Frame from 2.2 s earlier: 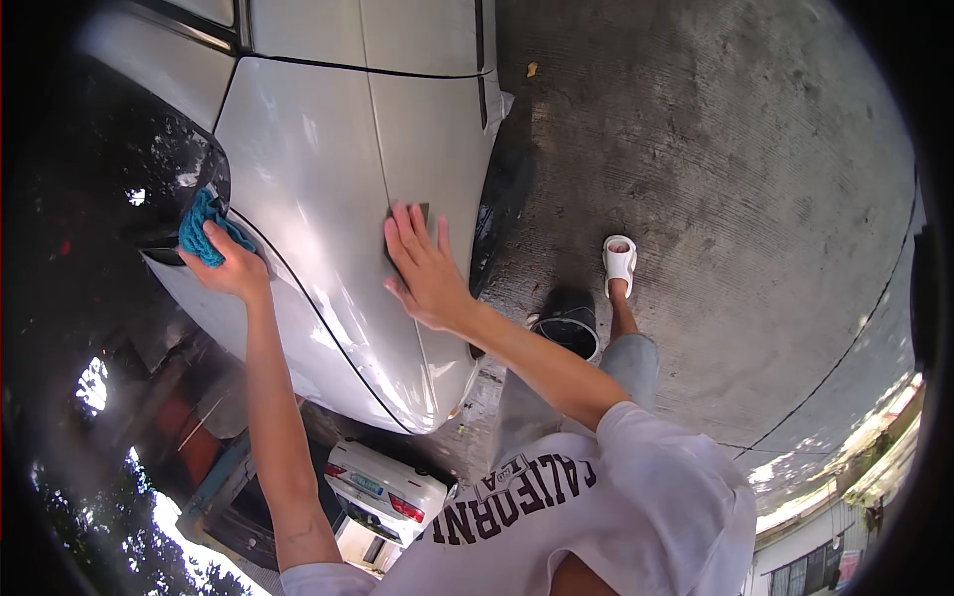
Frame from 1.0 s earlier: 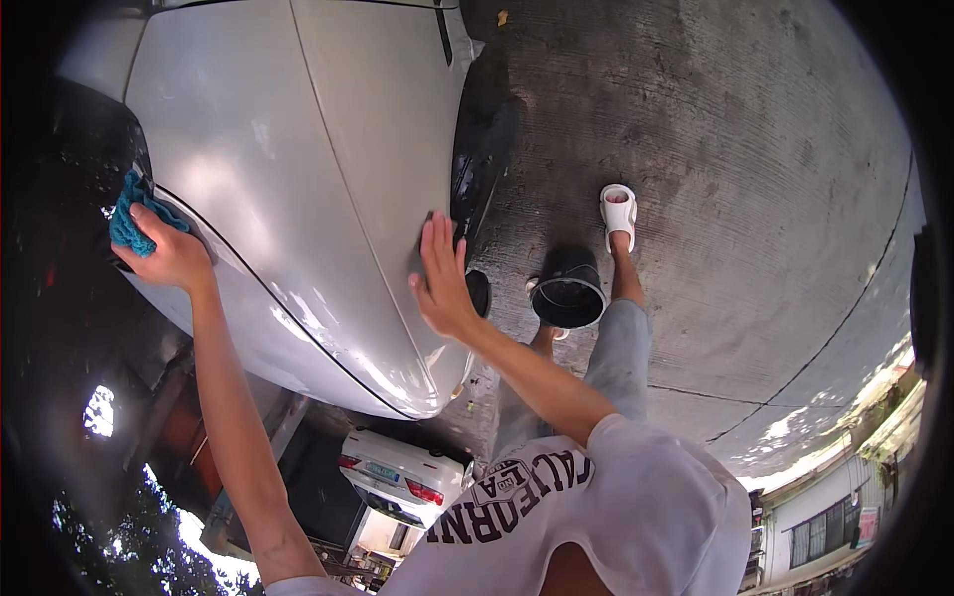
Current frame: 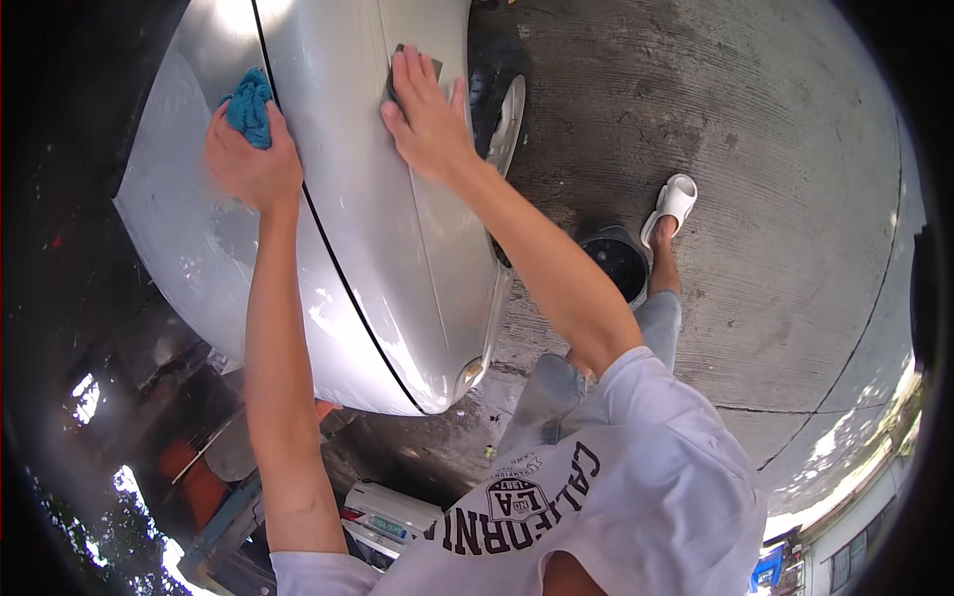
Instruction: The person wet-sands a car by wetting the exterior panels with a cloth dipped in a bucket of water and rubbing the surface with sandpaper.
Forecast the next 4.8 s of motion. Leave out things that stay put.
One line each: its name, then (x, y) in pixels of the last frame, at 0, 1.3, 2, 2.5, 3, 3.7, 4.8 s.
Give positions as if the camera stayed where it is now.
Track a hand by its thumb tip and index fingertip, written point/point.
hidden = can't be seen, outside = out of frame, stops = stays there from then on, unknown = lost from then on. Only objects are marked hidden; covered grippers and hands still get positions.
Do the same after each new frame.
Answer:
blue cloth: (249, 109) (265, 106) (241, 181) (276, 107) (344, 260) (371, 71) (589, 107)
dark sandpaper sheet: (414, 74) (460, 114) (592, 124) (731, 412) (744, 258) (859, 237) (804, 299)
left hand: (273, 105)/(234, 106) (283, 97)/(241, 95) (278, 95)/(231, 90) (301, 94)/(263, 91) (367, 250)/(334, 255) (376, 36)/(341, 55) (589, 93)/(558, 91)
right hand: (387, 109)/(402, 59) (439, 139)/(464, 91) (596, 123)/(596, 117) (728, 410)/(730, 404) (743, 265)/(754, 250) (860, 242)/(859, 228) (806, 298)/(805, 284)

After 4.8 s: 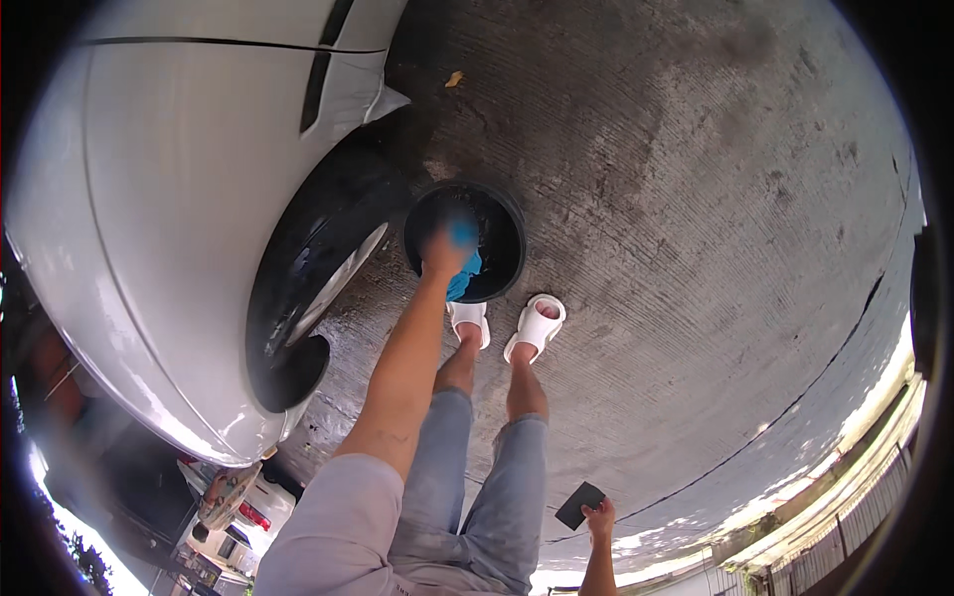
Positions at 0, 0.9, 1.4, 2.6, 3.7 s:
blue cloth: (464, 261) (72, 201) (181, 412) (219, 444) (85, 315)
dark sandpaper sheet: (580, 505) (631, 436) (640, 412) (496, 451) (196, 397)
left hand: (472, 247)/(444, 225) (107, 249)/(45, 182) (182, 415)/(166, 406) (228, 444)/(215, 437) (100, 310)/(75, 306)
right hand: (581, 507)/(590, 494) (633, 437)/(644, 419) (643, 409)/(648, 396) (492, 454)/(503, 447) (199, 419)/(174, 399)

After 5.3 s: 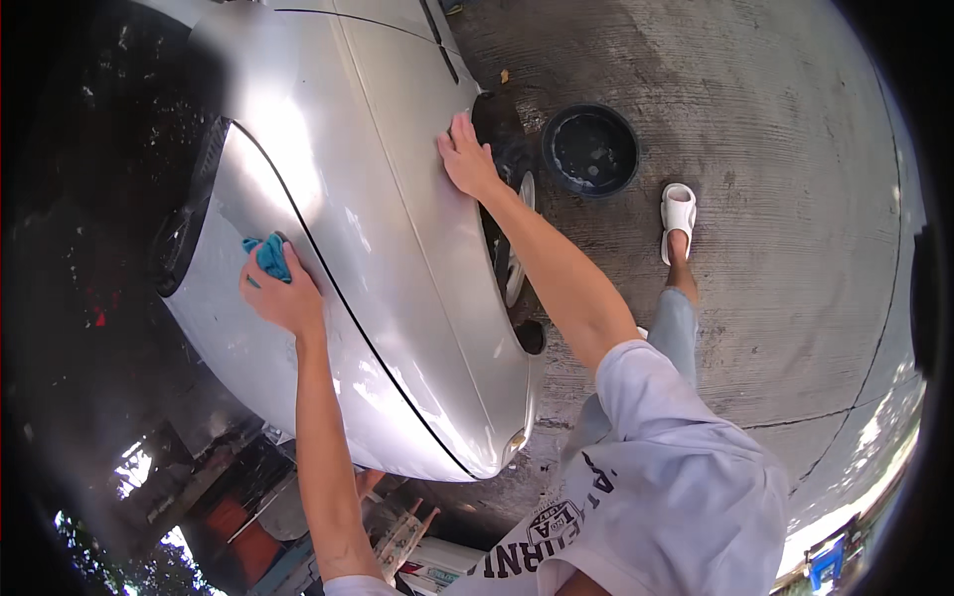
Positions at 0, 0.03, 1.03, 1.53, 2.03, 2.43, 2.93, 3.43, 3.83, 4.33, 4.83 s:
blue cloth: (270, 256) (270, 237) (209, 136) (210, 147) (207, 146) (199, 140) (202, 135) (195, 157) (191, 165) (205, 150) (192, 159)
dark sandpaper sheet: hidden hidden (454, 90) (442, 100) (460, 80) (451, 83) (447, 80) (450, 117) (449, 105) (456, 86) (453, 90)
left hand: (291, 242)/(261, 244) (290, 227)/(259, 230) (228, 130)/(202, 123) (229, 146)/(202, 136) (228, 143)/(199, 137) (219, 139)/(192, 132) (229, 142)/(201, 130) (215, 155)/(184, 148) (210, 163)/(183, 155) (223, 147)/(194, 140) (214, 157)/(183, 148)
right hand: (437, 198)/(456, 159) (441, 179)/(461, 144) (444, 78)/(450, 82) (430, 86)/(444, 97) (450, 67)/(458, 75) (450, 97)/(447, 86) (440, 88)/(436, 78) (437, 108)/(447, 114) (440, 97)/(449, 99) (445, 73)/(456, 80) (441, 78)/(451, 83)

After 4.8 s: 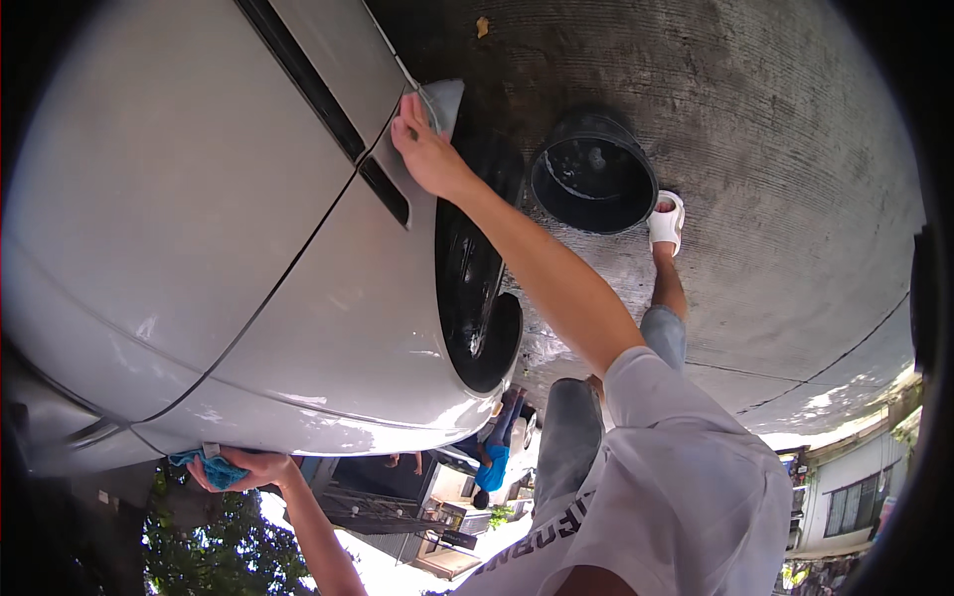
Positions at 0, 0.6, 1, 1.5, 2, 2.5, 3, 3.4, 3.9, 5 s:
dark sandpaper sheet: (411, 125) (408, 209) (402, 164) (406, 130) (421, 206) (416, 108) (430, 240) (421, 205) (416, 107) (403, 152)
right hand: (389, 123)/(409, 95) (397, 224)/(401, 182) (383, 164)/(399, 136) (382, 135)/(402, 113) (405, 220)/(416, 175) (400, 102)/(420, 85) (411, 248)/(416, 200) (407, 222)/(405, 168) (401, 110)/(413, 91) (395, 153)/(399, 131)

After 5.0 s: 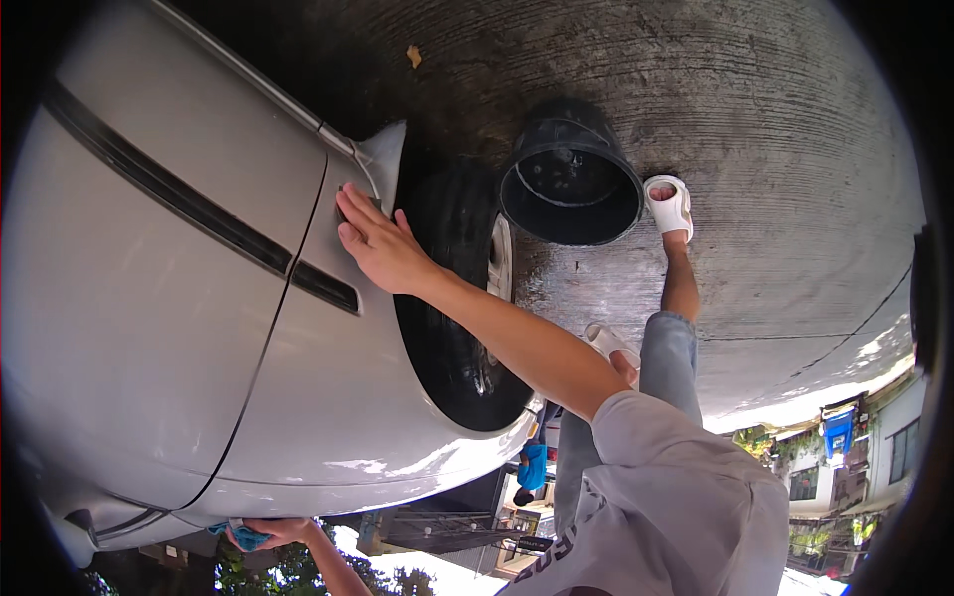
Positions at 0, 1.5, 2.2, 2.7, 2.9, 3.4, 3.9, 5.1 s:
blue cloth: (243, 533) (253, 525) (246, 531) (249, 518) (251, 522) (245, 525) (253, 528) (235, 498)
dark sandpaper sheet: (355, 216) (397, 293) (358, 256) (361, 154) (385, 278) (335, 225) (376, 268) (424, 390)
left hand: (265, 510)/(232, 520) (252, 509)/(233, 516) (265, 511)/(235, 518) (251, 504)/(234, 510) (250, 511)/(233, 515) (268, 499)/(234, 511) (254, 513)/(235, 519) (234, 481)/(219, 498)
right hand: (342, 224)/(349, 192) (390, 329)/(377, 274) (343, 287)/(352, 230) (337, 164)/(350, 129) (382, 305)/(368, 254) (345, 274)/(314, 222) (367, 303)/(372, 249) (414, 416)/(414, 380)

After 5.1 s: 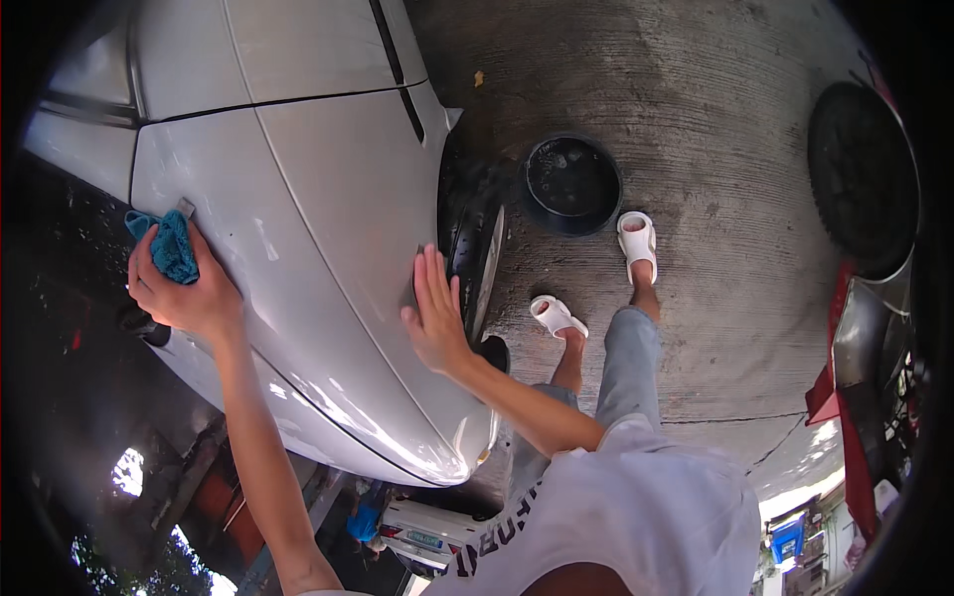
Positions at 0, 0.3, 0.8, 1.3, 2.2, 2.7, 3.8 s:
blue cloth: (168, 246) (178, 198) (179, 203) (188, 213) (260, 335) (267, 335) (268, 340)
dark sandpaper sheet: (426, 271) (395, 116) (403, 136) (367, 182) (303, 194) (220, 179) (270, 242)
left hand: (188, 222)/(155, 227) (201, 174)/(164, 184) (202, 184)/(164, 191) (205, 171)/(165, 181) (271, 325)/(244, 338) (279, 326)/(250, 338) (289, 334)/(256, 341)
right hand: (400, 308)/(421, 256) (375, 149)/(395, 91) (385, 152)/(406, 108) (355, 219)/(361, 154) (294, 246)/(296, 173) (224, 216)/(185, 169) (279, 274)/(249, 217)

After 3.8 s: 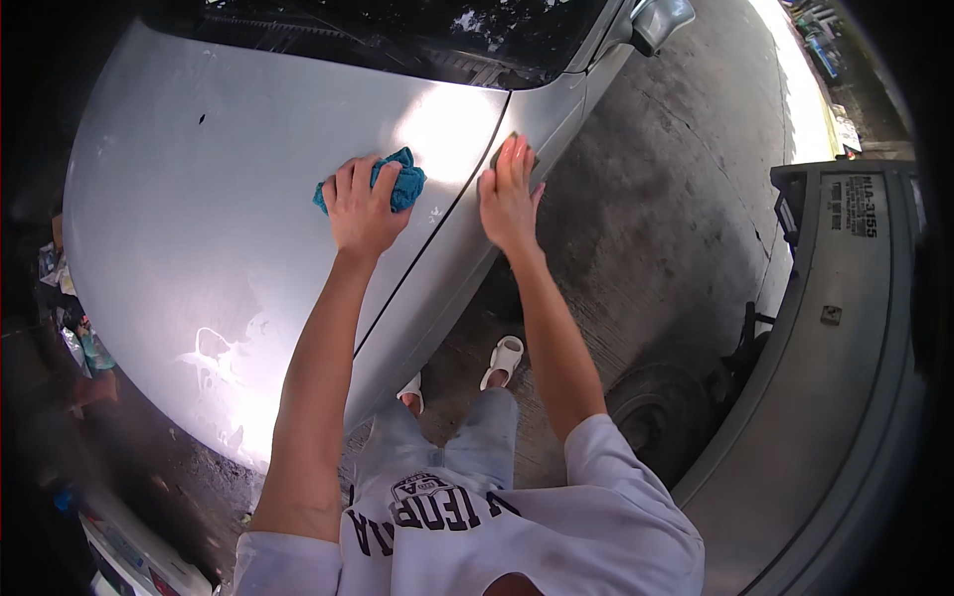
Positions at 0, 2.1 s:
blue cloth: (391, 180) (370, 190)
dark sandpaper sheet: (513, 158) (539, 108)
left hand: (402, 196)/(399, 169) (378, 199)/(372, 176)
right hand: (487, 170)/(513, 136) (521, 102)/(557, 85)

